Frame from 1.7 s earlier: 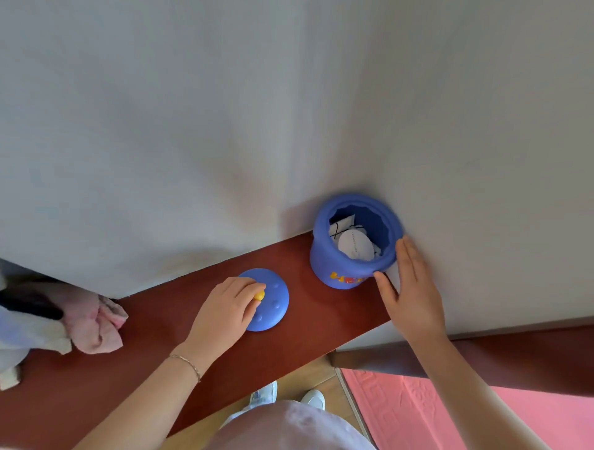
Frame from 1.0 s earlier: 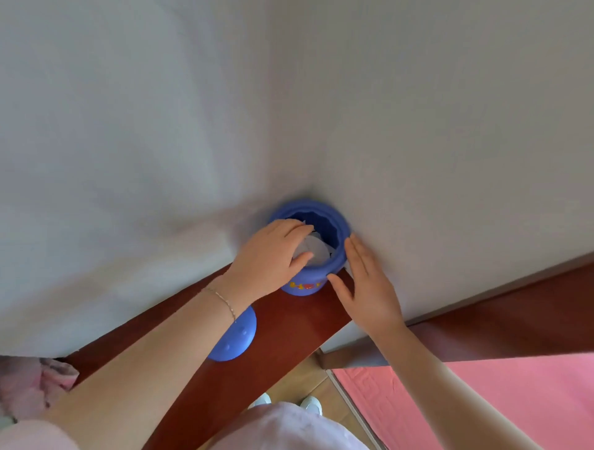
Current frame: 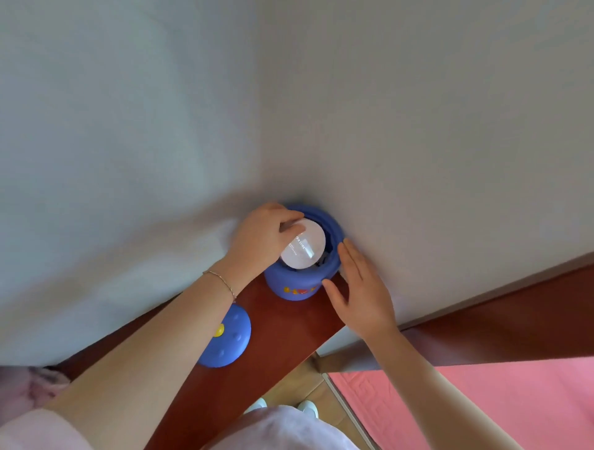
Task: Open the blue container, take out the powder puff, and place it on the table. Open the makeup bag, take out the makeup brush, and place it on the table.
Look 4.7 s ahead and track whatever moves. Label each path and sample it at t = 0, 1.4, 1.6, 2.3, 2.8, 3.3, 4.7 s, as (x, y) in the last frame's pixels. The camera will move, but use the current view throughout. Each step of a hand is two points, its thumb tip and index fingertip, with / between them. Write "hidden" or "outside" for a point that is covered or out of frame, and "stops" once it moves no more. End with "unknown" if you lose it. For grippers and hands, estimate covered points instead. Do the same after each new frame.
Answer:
blue lid with yellow knob: (226, 335) (226, 335) (226, 335) (230, 286) (312, 232) (309, 243) hidden
round white powder puff box: (303, 244) (160, 366) stops
left hand: (300, 224)/(303, 213) (133, 358)/(136, 344) (173, 336)/(171, 323) (214, 283)/(219, 269) (301, 222)/(308, 211) (302, 241)/(309, 234) outside
right hand: (326, 272)/(340, 245) (327, 277)/(344, 242) (326, 277)/(343, 243) (326, 276)/(343, 243) (323, 274)/(341, 244) (324, 276)/(341, 241) outside

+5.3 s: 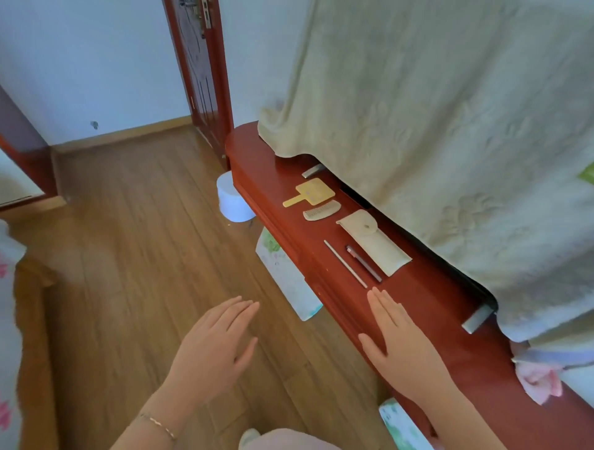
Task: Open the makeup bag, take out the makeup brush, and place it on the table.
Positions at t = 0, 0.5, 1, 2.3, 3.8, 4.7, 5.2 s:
cream makeup pouch: (374, 242) (374, 242) (374, 242) (378, 229) (355, 244) (357, 254) (353, 244)
makeup brush in clear sleeve: hidden hidden hidden hidden hidden (379, 183) (381, 233)
left hand: (257, 330)/(256, 313) (277, 251)/(282, 238) (321, 236)/(329, 233) (375, 209)/(378, 218) (362, 204)/(365, 218) (364, 216)/(367, 230) (358, 208)/(362, 219)
right hand: (361, 334)/(367, 288) (359, 270)/(374, 243) (359, 253)/(374, 238) (392, 231)/(413, 225) (365, 209)/(375, 214) (406, 171)/(406, 172) (382, 202)/(388, 203)

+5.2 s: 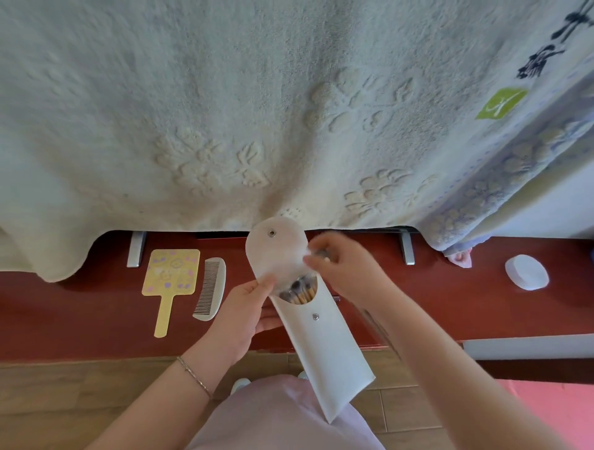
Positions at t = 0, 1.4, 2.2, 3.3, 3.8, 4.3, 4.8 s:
cream makeup pouch: (311, 320) (284, 311) (313, 295) (308, 325) (304, 302) (308, 299) (304, 300)
makeup brush in clear sleeve: (373, 323) (383, 295) (369, 274) stops
left hand: (274, 276)/(291, 283) (250, 279)/(258, 281) (281, 250)/(292, 256) (309, 289)/(310, 280) (300, 273)/(302, 261) (305, 266)/(309, 256) (284, 256)/(303, 255)
right hand: (303, 255)/(307, 248) (354, 247)/(356, 247) (316, 238)/(307, 238) (317, 278)/(309, 287) (302, 268)/(295, 248) (305, 259)/(314, 221) (304, 269)/(287, 259)

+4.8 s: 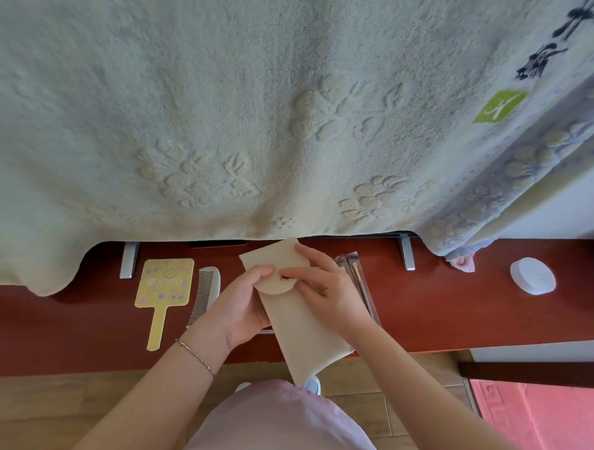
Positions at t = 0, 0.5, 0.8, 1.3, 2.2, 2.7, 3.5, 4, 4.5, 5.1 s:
cream makeup pouch: (297, 313) (296, 320) (293, 316) (286, 273) (284, 265) stops
black lipstick pen: (302, 302) (302, 302) (302, 302) (302, 302) (302, 302) (285, 308) (289, 311) (265, 296) (276, 302) (267, 304)
dark lipstick cap: hidden hidden hidden hidden hidden hidden (307, 309) (336, 286) (320, 300) (322, 299)
left hand: (277, 268)/(296, 265) (290, 274)/(296, 267) (288, 277)/(293, 265) (243, 254)/(238, 246) (246, 274)/(246, 268) (291, 307)/(298, 288) (283, 319)/(285, 306) (257, 307)/(260, 293) (264, 317)/(270, 300) (286, 326)/(287, 316)
right hand: (297, 280)/(279, 270) (287, 275)/(296, 242) (284, 279)/(283, 272) (304, 267)/(296, 248) (302, 292)/(300, 286) (300, 313)/(296, 301) (308, 317)/(301, 303) (333, 289)/(332, 278) (322, 309)/(321, 297) (325, 323)/(324, 311)

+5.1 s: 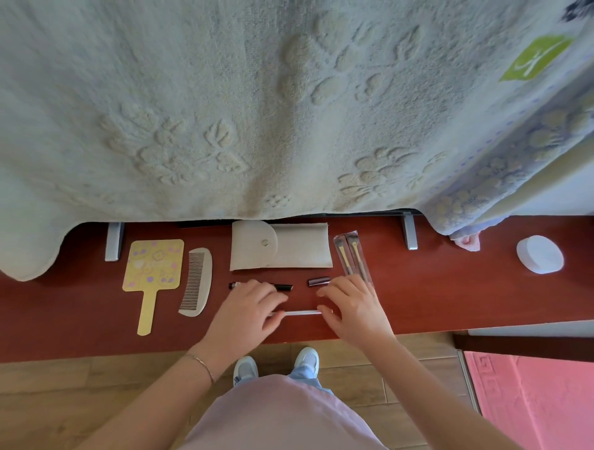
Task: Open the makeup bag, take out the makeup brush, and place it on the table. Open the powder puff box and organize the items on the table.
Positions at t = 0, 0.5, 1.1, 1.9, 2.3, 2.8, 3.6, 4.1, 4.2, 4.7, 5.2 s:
round white powder puff box: (540, 254) (540, 254) (540, 254) (540, 254) (540, 254) (540, 254) (540, 254) (540, 254) (540, 254) (541, 255) (552, 264)
thin white makeup pencil: (295, 313) (299, 311) (268, 300) (279, 308) (241, 309) stops
slim white pencil cap: (314, 312) (309, 311) (356, 281) (317, 306) (319, 291) stops
left hand: (281, 310)/(283, 299) (290, 323)/(292, 313) (255, 305)/(255, 299) (265, 320)/(272, 304) (326, 311)/(328, 296) (465, 339)/(468, 327) (534, 297)/(518, 274) (545, 272)/(521, 248) (542, 275)/(516, 252) (533, 263)/(518, 256) (536, 244)/(543, 249)
right hand: (323, 305)/(322, 293) (314, 309)/(313, 310) (360, 283)/(361, 282) (323, 313)/(322, 303) (390, 318)/(391, 305) (553, 442)/(553, 420) outside (575, 288)/(576, 266) (563, 283)/(564, 256) (548, 266)/(539, 227) outside/(557, 233)

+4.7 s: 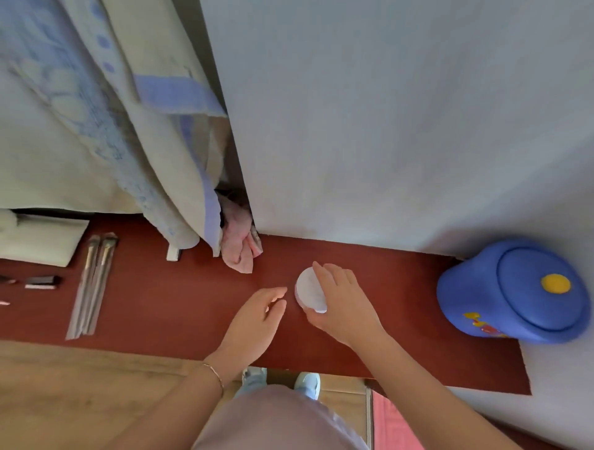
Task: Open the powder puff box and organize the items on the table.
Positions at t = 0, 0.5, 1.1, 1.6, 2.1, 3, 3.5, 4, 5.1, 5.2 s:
round white powder puff box: (313, 289) (274, 300) (227, 315) (162, 306) (140, 292) (145, 294) stops
makeup brush in clear sleeve: (99, 283) (99, 283) (99, 283) (99, 283) (99, 283) (99, 283) (99, 283) (99, 283) (107, 273) (100, 272)
left hand: (282, 296)/(287, 286) (253, 273)/(291, 282) (201, 285)/(247, 299) (175, 329)/(145, 281) (144, 326)/(140, 278) (19, 324)/(50, 307) (8, 330)/(39, 308) (5, 336)/(43, 314) (60, 339)/(74, 309) (60, 339)/(73, 308)
right hand: (303, 303)/(313, 256) (255, 324)/(271, 263) (259, 289)/(246, 278) (175, 286)/(168, 273) (152, 286)/(142, 276) (34, 347)/(74, 312) (75, 328)/(70, 287) (81, 340)/(91, 298) (77, 315)/(112, 294) (71, 314)/(104, 292)

